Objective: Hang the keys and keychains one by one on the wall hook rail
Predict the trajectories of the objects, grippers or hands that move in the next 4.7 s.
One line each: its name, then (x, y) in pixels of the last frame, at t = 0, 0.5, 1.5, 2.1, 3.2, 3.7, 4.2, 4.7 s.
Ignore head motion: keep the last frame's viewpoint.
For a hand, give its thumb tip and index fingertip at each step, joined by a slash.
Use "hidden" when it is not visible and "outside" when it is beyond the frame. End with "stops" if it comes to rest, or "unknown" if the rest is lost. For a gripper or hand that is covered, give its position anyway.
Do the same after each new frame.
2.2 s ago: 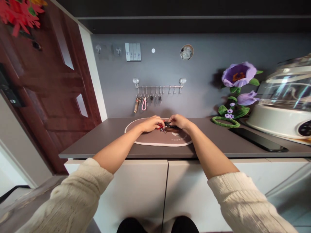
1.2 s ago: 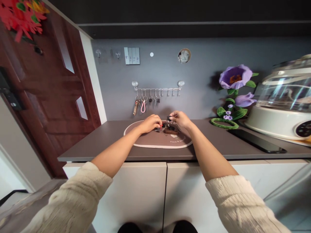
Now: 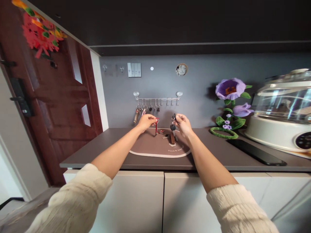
key with red strap: (156, 127) (158, 116) (162, 108) (162, 112) stops
keychain with brown leather strap: (173, 135) (174, 135) (173, 137) (172, 136) (169, 136) (163, 132) stops
left hand: (157, 120)/(157, 120) (160, 109)/(158, 108) (162, 103)/(162, 103) (160, 106)/(163, 104) (169, 125)/(168, 125) (162, 120)/(163, 121) (161, 119)/(162, 120) (164, 120)/(164, 121)
right hand: (175, 115)/(176, 116) (177, 115)/(178, 116) (172, 119)/(173, 119) (174, 118)/(174, 117) (173, 116)/(174, 117) (170, 120)/(171, 119) (166, 123)/(166, 122) (165, 121)/(166, 122)

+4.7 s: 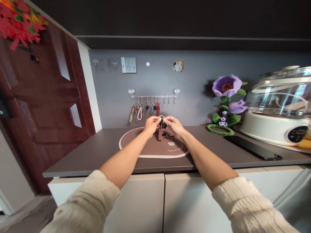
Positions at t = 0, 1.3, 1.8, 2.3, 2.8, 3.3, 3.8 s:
keychain with brown leather strap: (160, 131) (164, 112) stops
left hand: (162, 118)/(161, 119) (159, 124)/(160, 127) (158, 124)/(159, 127) (160, 126)/(161, 128) (163, 131)/(166, 132) stops
right hand: (164, 119)/(165, 120) (168, 103)/(168, 103) (167, 106)/(167, 106) unknown

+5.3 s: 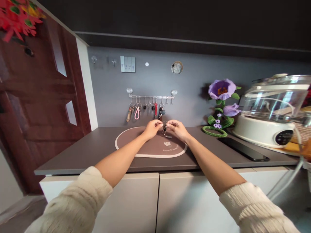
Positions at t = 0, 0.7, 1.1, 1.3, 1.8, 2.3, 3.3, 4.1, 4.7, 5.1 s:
bunch of black and silver keys: (165, 128) (171, 112) (168, 108) (167, 109) (168, 111) (166, 111) stops
key with small red tag: (156, 130) (156, 130) (156, 130) (156, 130) (156, 130) (154, 129) (154, 130) (155, 130) (161, 126) (167, 121)
left hand: (162, 125)/(163, 125) (157, 127)/(158, 129) (154, 127)/(156, 129) (155, 127)/(156, 129) (154, 126)/(155, 128) (151, 125)/(152, 127) (152, 128)/(153, 129) (153, 128)/(155, 127) (154, 127)/(156, 127) (158, 127)/(159, 128)
right hand: (167, 125)/(167, 125) (171, 109)/(173, 110) (170, 106)/(170, 105) (169, 106)/(169, 104) (168, 108)/(169, 107) (172, 111)/(171, 110) (157, 133)/(157, 131) (157, 127)/(158, 127) (161, 121)/(161, 120) (168, 117)/(168, 117)

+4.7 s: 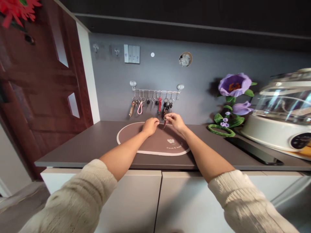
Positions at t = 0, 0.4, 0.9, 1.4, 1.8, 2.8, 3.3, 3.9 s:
key with small red tag: (165, 122) (172, 118) (180, 106) (179, 100) (178, 103) (178, 103) (178, 103) (178, 106)
left hand: (158, 123)/(160, 123) (161, 124)/(163, 125) (163, 124)/(165, 126) (164, 125)/(165, 127) (164, 124)/(165, 126) (150, 127)/(138, 102) (141, 141)/(130, 114) (141, 107)/(132, 101)
right hand: (165, 117)/(165, 117) (173, 113)/(173, 114) (182, 101)/(180, 102) (182, 98)/(179, 98) (181, 100)/(179, 100) (165, 121)/(178, 103) (164, 135)/(174, 114) (171, 107)/(182, 103)

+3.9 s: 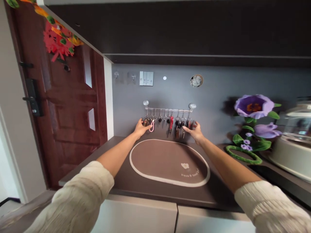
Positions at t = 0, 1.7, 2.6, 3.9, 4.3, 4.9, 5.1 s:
keychain with pink loop: (152, 126) (147, 156) (155, 153) hidden hidden hidden hidden
silver key on ring: (164, 122) (164, 122) (167, 116) hidden hidden hidden hidden
black-headed key on ring: (168, 121) (168, 121) (173, 114) hidden hidden hidden hidden
key with red strap: (172, 124) (172, 124) (176, 114) (164, 153) stops
bunch of black and silver keys: (183, 126) (181, 150) (181, 150) hidden hidden hidden hidden
key with small red tag: (190, 126) (174, 155) stops
left hand: (152, 126)/(143, 118) (159, 151)/(159, 143) (160, 158)/(161, 147) (139, 137)/(137, 155) (147, 139)/(140, 154) (159, 145)/(160, 144) (159, 152)/(160, 150)
right hand: (183, 126)/(194, 121) (173, 138)/(175, 130) (170, 113)/(171, 113) (187, 141)/(187, 161) (182, 138)/(182, 158) (169, 137)/(168, 136) (168, 140)/(166, 139)

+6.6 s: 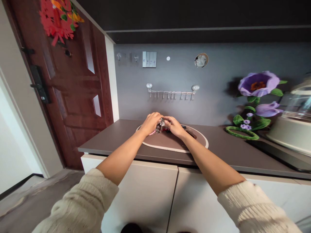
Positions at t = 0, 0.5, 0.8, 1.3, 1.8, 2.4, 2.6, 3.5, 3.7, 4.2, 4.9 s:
keychain with long wooden tag: hidden hidden hidden hidden hidden (157, 114) (153, 109) (148, 106) stops
left hand: (160, 120)/(165, 119) (159, 119)/(162, 117) (160, 120)/(162, 119) (163, 118)/(164, 120) (161, 117)/(162, 120) (148, 111)/(149, 114) (146, 115)/(146, 118) (144, 115)/(145, 118) (144, 115)/(145, 118) (145, 116)/(145, 119) (157, 125)/(158, 126)
right hand: (165, 121)/(162, 118) (166, 119)/(165, 120) (167, 117)/(166, 118) (167, 116)/(165, 118) (165, 119)/(166, 120) (161, 105)/(163, 107) (158, 100)/(159, 101) (154, 99)/(153, 99) (154, 100)/(153, 100) (157, 103)/(156, 102) (165, 122)/(163, 120)

